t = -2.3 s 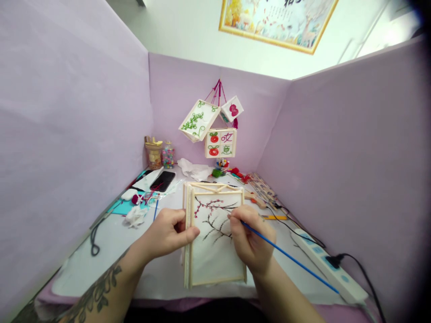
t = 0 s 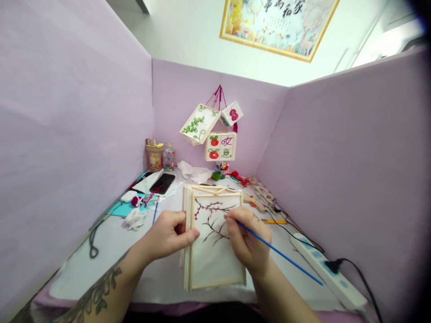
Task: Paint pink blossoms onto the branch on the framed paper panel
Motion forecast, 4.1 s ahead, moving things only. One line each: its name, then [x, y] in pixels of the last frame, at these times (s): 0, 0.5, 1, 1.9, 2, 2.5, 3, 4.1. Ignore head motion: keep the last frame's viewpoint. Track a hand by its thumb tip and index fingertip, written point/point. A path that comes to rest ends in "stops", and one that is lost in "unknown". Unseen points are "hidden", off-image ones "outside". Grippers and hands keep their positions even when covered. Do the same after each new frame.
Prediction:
wood-framed paper panel with branch painting: [215, 240] [215, 239] [216, 238] [216, 238] [216, 238] [216, 238] [217, 240] [209, 233]
long blue paintbrush: [273, 248] [271, 247] [312, 234] [281, 252] [280, 252] [275, 250] [272, 249] [248, 268]
left hand: [196, 230]/[179, 237] [196, 230]/[179, 237] [196, 227]/[179, 236] [197, 230]/[180, 237] [197, 230]/[180, 237] [196, 231]/[180, 238] [197, 230]/[180, 237] [189, 219]/[172, 228]
right hand: [229, 221]/[225, 221] [230, 220]/[225, 220] [269, 215]/[269, 214] [234, 221]/[232, 220] [233, 221]/[232, 220] [231, 220]/[229, 221] [230, 218]/[227, 220] [236, 252]/[241, 256]

